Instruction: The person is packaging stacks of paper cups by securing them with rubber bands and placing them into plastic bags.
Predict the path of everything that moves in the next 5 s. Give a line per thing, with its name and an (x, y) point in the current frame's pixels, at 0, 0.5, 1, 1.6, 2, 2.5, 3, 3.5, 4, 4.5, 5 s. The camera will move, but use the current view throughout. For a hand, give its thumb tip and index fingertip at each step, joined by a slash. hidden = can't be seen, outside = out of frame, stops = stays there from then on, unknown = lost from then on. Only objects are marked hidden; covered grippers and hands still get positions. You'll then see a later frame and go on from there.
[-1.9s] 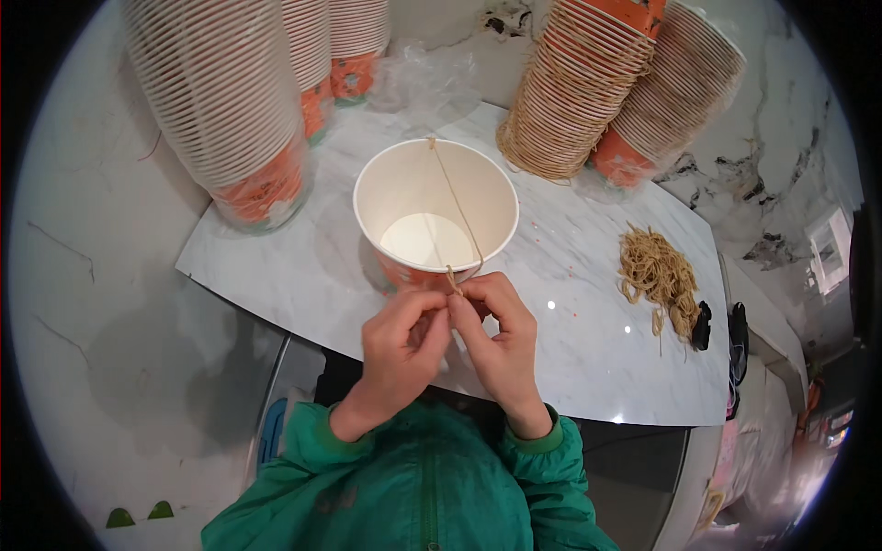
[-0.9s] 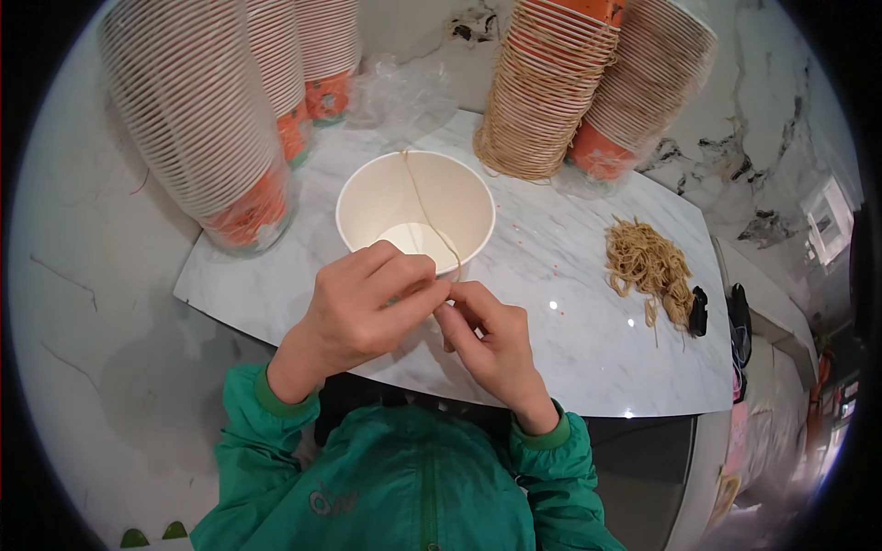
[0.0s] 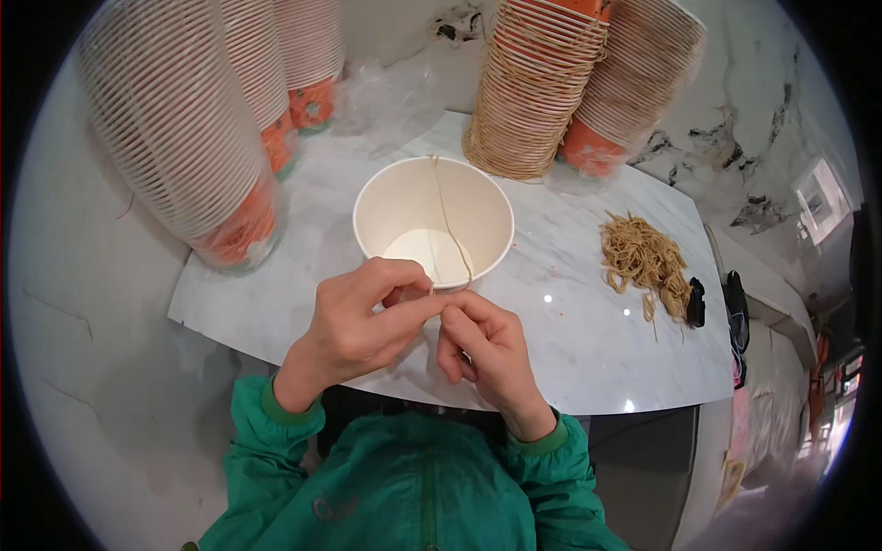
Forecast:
orange paper bucket cup: (433, 223) (436, 224) (444, 223) (458, 220) (455, 221) (463, 237) (467, 237) (463, 227) outside outside outside
twine handle string: (449, 230) (457, 231) (461, 232) (480, 232) (484, 229) (487, 259) (532, 306) (500, 282) hidden hidden hidden
left hand: (412, 308)/(439, 297) (413, 299)/(422, 286) (416, 292)/(427, 281) (437, 321)/(466, 303) (442, 303)/(464, 295) (429, 310)/(444, 294) (400, 289)/(416, 272) (375, 300)/(392, 282) (338, 274)/(323, 249) (351, 272)/(339, 247) (356, 266)/(349, 242)
right hand: (448, 313)/(424, 309) (447, 317)/(433, 314) (448, 317)/(433, 315) (469, 340)/(470, 321) (503, 325)/(503, 314) (488, 334)/(500, 339) (535, 318)/(536, 307) (507, 299)/(505, 261) outside outside (605, 8)/(593, 15)

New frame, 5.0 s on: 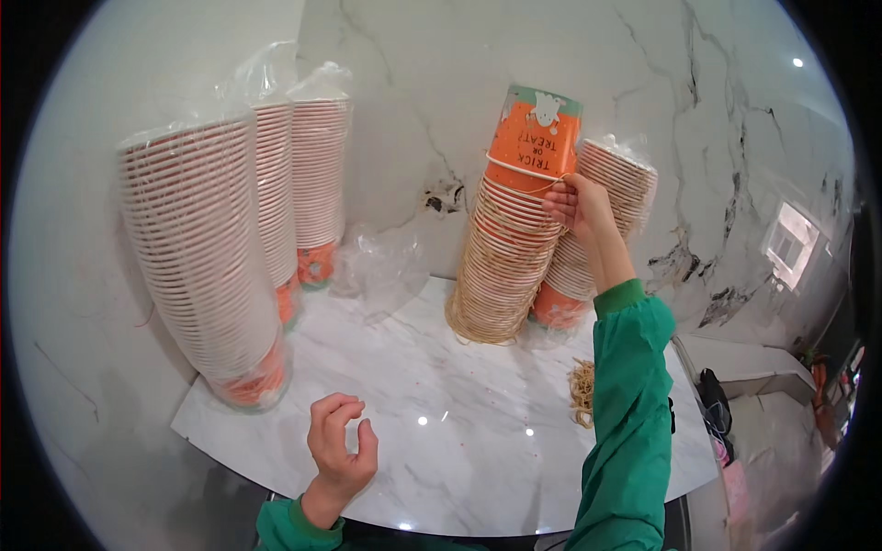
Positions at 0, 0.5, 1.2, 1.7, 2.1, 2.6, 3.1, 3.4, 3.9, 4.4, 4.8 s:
orange paper bucket cup: (536, 134) (526, 140) (522, 134) (538, 163) (544, 190) stops
stack of paper cups with twine handles: (506, 248) (506, 248) (505, 223) (505, 275) (515, 297) stops
clear plastic bag: (382, 269) (382, 269) (382, 269) (382, 269) (383, 264) (375, 336) (387, 391) (396, 401) (369, 416) (364, 437) (375, 447)
left hand: (363, 424)/(360, 407) (360, 419)/(361, 401) (453, 253)/(465, 258) (419, 323)/(423, 320) (379, 303)/(365, 281) (347, 337)/(355, 351) (332, 411)/(339, 394) (345, 411)/(325, 364) (389, 494)/(365, 450) (352, 482)/(352, 479) (291, 438)/(285, 437)
right hand: (571, 176)/(561, 185) (569, 240)/(559, 240) (540, 283)/(521, 284) (536, 349)/(526, 344) (522, 449)/(516, 442) (453, 456)/(444, 434) (455, 437)/(450, 421) (492, 452)/(479, 442) (417, 516)/(387, 486) (430, 489)/(421, 478) (474, 461)/(468, 456)

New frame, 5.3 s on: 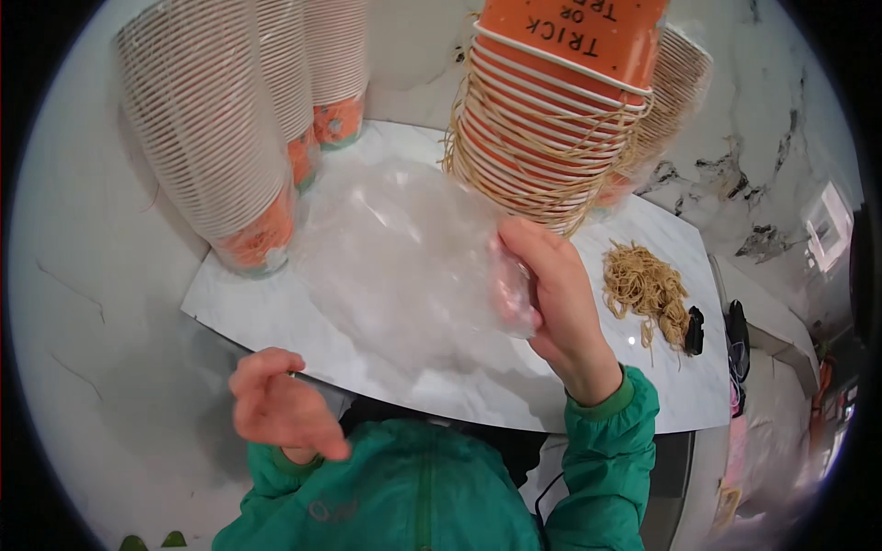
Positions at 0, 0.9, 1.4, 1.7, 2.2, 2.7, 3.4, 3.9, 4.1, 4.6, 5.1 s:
clear plastic bag: (407, 269) (374, 237) (387, 251) (376, 237) (398, 157) outside outside outside (520, 8) (518, 22) (508, 42)
left hand: (331, 448)/(242, 386) (349, 179)/(359, 166) (346, 217)/(327, 190) (346, 278)/(337, 233) (325, 139)/(342, 136) outside outside (487, 33)/(498, 21) (474, 116)/(482, 105) (464, 114)/(467, 107) (434, 139)/(437, 132)
right hand: (507, 221)/(490, 246) (417, 402)/(411, 375) (432, 265)/(437, 258) (395, 254)/(406, 254) (362, 52)/(362, 55) outside outside (639, 120)/(641, 98) (647, 175)/(645, 152) (587, 235)/(580, 213) (613, 144)/(588, 158)

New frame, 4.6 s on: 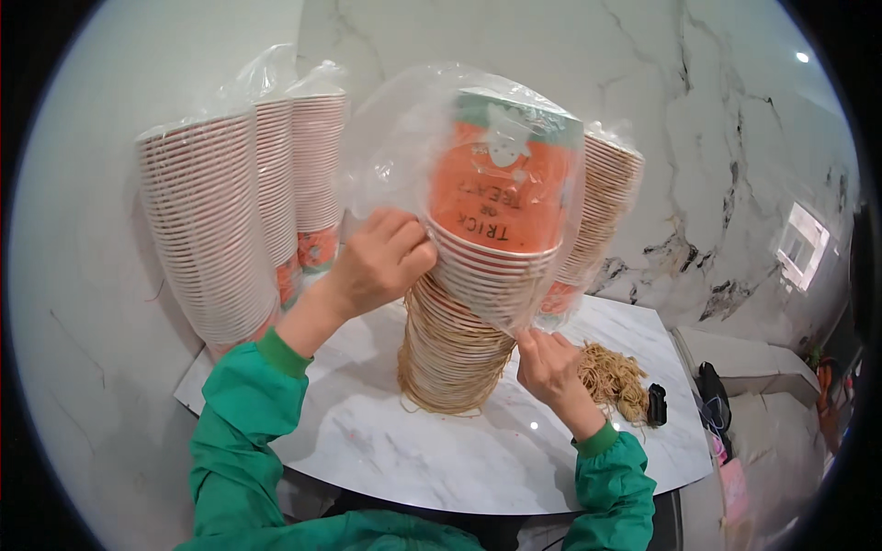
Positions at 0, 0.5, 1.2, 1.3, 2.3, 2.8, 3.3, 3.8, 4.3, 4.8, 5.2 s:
clear plastic bag: (462, 172) (457, 184) (458, 182) (457, 182) (481, 206) (496, 222) (493, 245) (495, 237) (483, 244) (482, 251) (482, 263)
left hand: (419, 259)/(419, 255) (399, 273)/(401, 267) (429, 225)/(434, 228) (421, 246)/(423, 248) (388, 195)/(374, 181) (485, 299)/(418, 201) (381, 294)/(374, 277) (545, 47)/(533, 63) (518, 80)/(519, 103) (504, 145)/(458, 99) (483, 245)/(432, 143)
right hand: (532, 345)/(522, 328) (551, 261)/(531, 277) (526, 250)/(517, 240) (520, 270)/(514, 260) (592, 205)/(603, 180) (496, 307)/(552, 257) (585, 319)/(579, 316) (517, 138)/(528, 94) (513, 144)/(572, 101) (509, 195)/(583, 141) (501, 247)/(570, 192)

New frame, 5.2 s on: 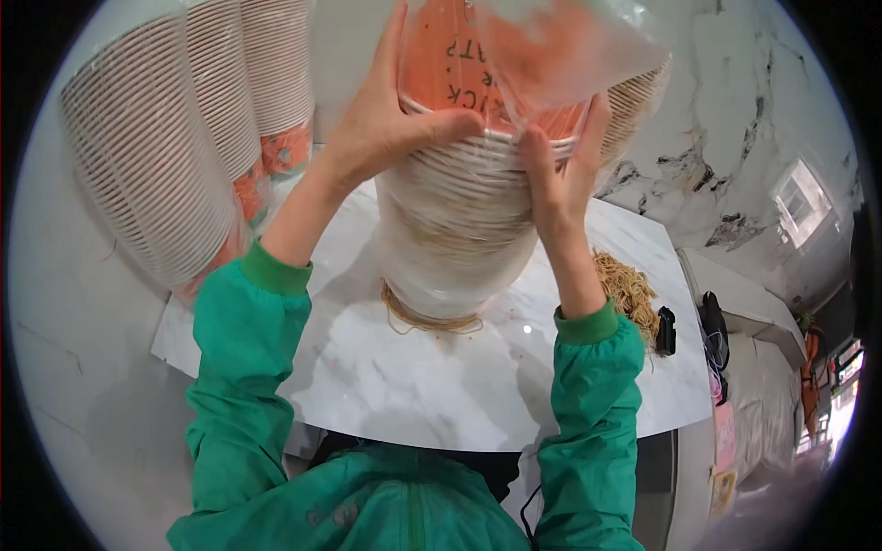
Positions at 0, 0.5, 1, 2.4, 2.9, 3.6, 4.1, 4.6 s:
stack of paper cups with twine handles: (471, 172) (475, 173) (471, 166) (464, 228) (461, 129) (386, 136) (459, 104) (459, 104)
clear plastic bag: (480, 152) (479, 158) (474, 158) (462, 207) (461, 145) (448, 121) (456, 55) (525, 40)
left hand: (484, 125)/(411, 6) (454, 245)/(393, 126) (433, 295)/(402, 215) (430, 302)/(419, 242) (394, 27)/(404, 36) outside unknown
right hand: (509, 129)/(596, 73) (460, 262)/(553, 187) (459, 292)/(498, 224) (519, 299)/(526, 280) (611, 80)/(597, 86) outside unknown

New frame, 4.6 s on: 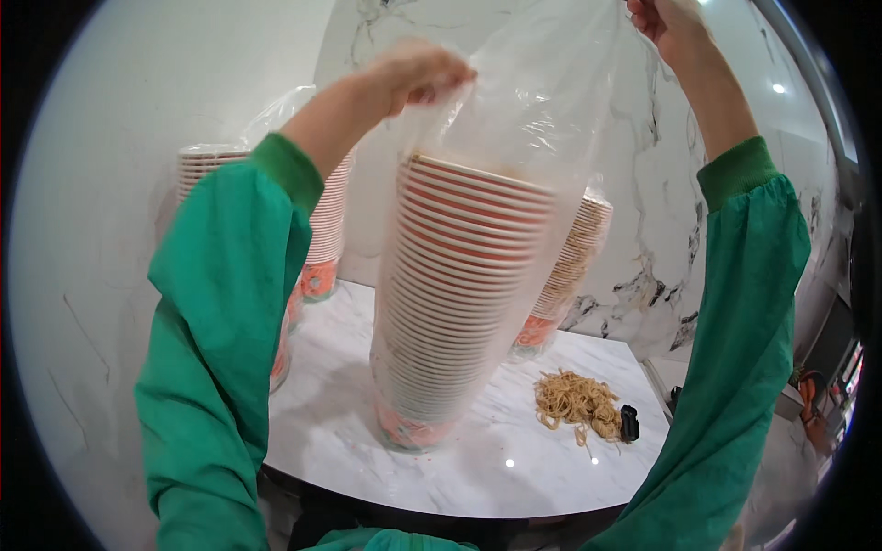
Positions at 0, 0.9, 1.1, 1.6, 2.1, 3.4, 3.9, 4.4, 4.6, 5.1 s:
stack of paper cups with twine handles: (455, 289) (455, 289) (455, 289) (455, 289) (455, 289) (426, 272) (423, 269) (436, 277) (418, 271) (433, 268)
clear plastic bag: (475, 220) (438, 205) (441, 200) (432, 210) (443, 211) (441, 237) (446, 232) (452, 248) (438, 249) (450, 241)
left hand: (445, 63)/(435, 71) outside/(503, 19) (441, 16)/(410, 8) outside/(322, 9) (472, 120)/(462, 142) (483, 22)/(449, 13) (494, 154)/(434, 121) (509, 105)/(506, 115) (468, 104)/(470, 122) (483, 118)/(475, 136)
right hand: outside (561, 3)/outside outside (615, 138)/(596, 119) (497, 156)/(467, 150) (459, 63)/(449, 67) (439, 62)/(437, 77) (473, 29)/(467, 31) outside (700, 43)/(660, 18)

